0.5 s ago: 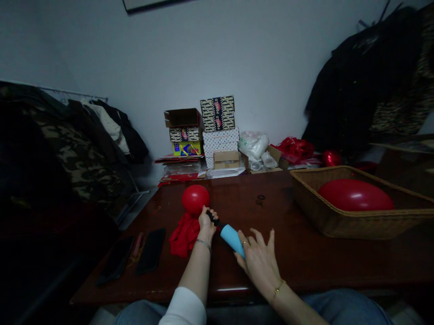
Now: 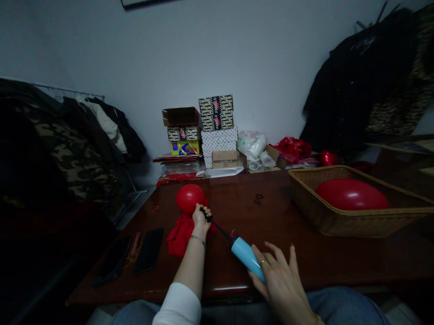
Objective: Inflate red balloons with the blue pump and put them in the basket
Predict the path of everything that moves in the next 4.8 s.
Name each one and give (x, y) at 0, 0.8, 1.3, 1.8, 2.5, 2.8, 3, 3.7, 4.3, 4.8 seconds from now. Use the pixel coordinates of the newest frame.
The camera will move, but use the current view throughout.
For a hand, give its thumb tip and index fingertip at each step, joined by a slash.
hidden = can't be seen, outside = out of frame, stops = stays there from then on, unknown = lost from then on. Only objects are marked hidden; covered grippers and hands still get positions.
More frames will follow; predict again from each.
blue hand pump: (244, 254) (236, 246) (232, 240) (229, 238) (231, 238) (227, 235) (233, 242) (228, 234) (241, 251) (229, 238)
right hand: (253, 270)/(251, 247) (245, 260)/(244, 239) (240, 253)/(241, 235) (237, 252)/(238, 232) (238, 250)/(239, 232) (232, 246)/(235, 228) (241, 256)/(242, 235) (233, 245)/(235, 228) (251, 267)/(248, 244) (234, 249)/(236, 232)

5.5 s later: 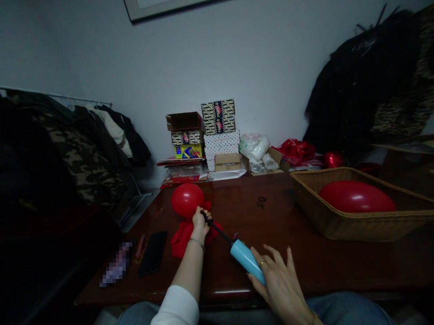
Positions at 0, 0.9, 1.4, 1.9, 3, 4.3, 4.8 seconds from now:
red balloon: (187, 200) (194, 200) stops
blue hand pump: (243, 255) (226, 236) (230, 239) (246, 254) (245, 250) (247, 250) (235, 239)
left hand: (201, 207)/(202, 210) (207, 208)/(208, 213) (208, 207)/(211, 211) (205, 204)/(207, 208) (208, 204)/(210, 209) stops
right hand: (253, 272)/(250, 249) (230, 246)/(233, 229) (236, 251)/(237, 232) (256, 269)/(254, 247) (254, 266)/(252, 244) (256, 266)/(255, 244) (242, 251)/(243, 233)

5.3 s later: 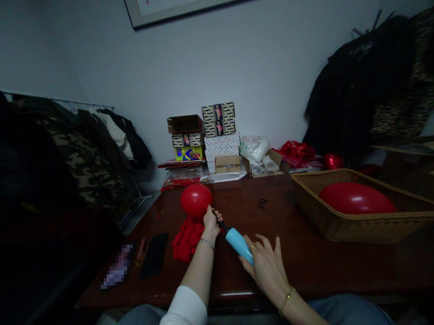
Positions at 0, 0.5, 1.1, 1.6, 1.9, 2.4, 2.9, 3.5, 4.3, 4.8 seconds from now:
blue hand pump: (237, 243) (244, 247) (235, 240) (251, 255) (237, 241) (235, 239) (250, 252) (231, 238) (234, 237) (236, 241)
right hand: (245, 256)/(245, 237) (252, 260)/(252, 242) (241, 251)/(242, 234) (260, 270)/(259, 249) (244, 252)/(244, 234) (243, 252)/(243, 234) (259, 267)/(256, 245) (236, 248)/(238, 231) (240, 249)/(242, 231) (243, 254)/(244, 234)

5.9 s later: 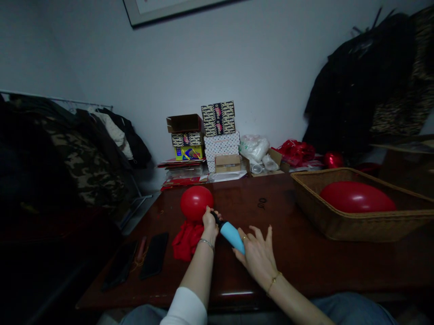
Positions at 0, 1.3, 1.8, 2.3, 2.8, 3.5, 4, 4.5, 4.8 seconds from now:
red balloon: (197, 202) (194, 200) (189, 196) (195, 198) (190, 196) (194, 195) (192, 195) (196, 198) (196, 194)
blue hand pump: (232, 237) (230, 236) (245, 251) (227, 233) (242, 248) (230, 233) (241, 246) (240, 241) (229, 231)
left hand: (209, 206)/(212, 211) (205, 204)/(208, 208) (201, 199)/(204, 205) (207, 205)/(210, 209) (204, 203)/(207, 206) (208, 202)/(212, 207) stops
right hand: (237, 248)/(239, 230) (234, 248)/(237, 229) (254, 267)/(253, 245) (230, 243)/(234, 226) (250, 262)/(249, 241) (234, 243)/(237, 227) (247, 258)/(247, 238) (246, 254)/(246, 235) (235, 242)/(237, 226)

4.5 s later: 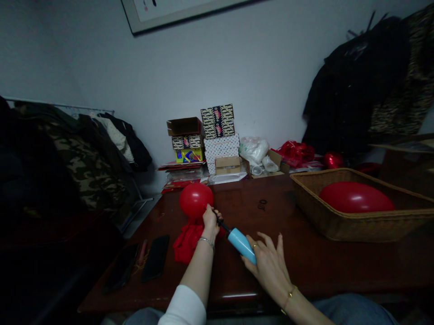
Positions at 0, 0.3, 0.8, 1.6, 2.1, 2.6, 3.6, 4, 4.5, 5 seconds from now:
red balloon: (196, 200) (196, 196) (190, 196) (193, 192) (192, 201) (196, 202) (188, 195) (196, 195) (195, 204) (190, 199)
blue hand pump: (240, 243) (229, 233) (246, 249) (229, 233) (244, 249) (239, 243) (248, 253) (231, 235) (239, 245) (243, 248)
right hand: (246, 255)/(246, 237) (235, 243)/(237, 227) (254, 266)/(252, 243) (234, 243)/(236, 228) (253, 264)/(251, 242) (246, 256)/(245, 238) (257, 271)/(255, 248) (237, 247)/(238, 230) (247, 259)/(246, 240) (251, 262)/(249, 242)

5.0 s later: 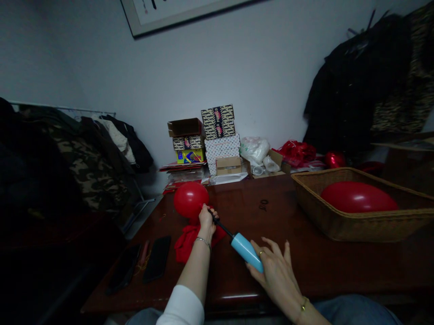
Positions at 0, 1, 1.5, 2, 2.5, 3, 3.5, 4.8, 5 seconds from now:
blue hand pump: (244, 248) (247, 253) (231, 237) (242, 249) (241, 247) (234, 242) (250, 256) (243, 250) (231, 238)
right hand: (252, 262)/(250, 243) (255, 269)/(254, 246) (237, 249)/(238, 231) (249, 264)/(249, 243) (248, 260)/(247, 241) (241, 255)/(242, 236) (258, 274)/(257, 251) (249, 263)/(248, 244) (236, 250)/(238, 234)

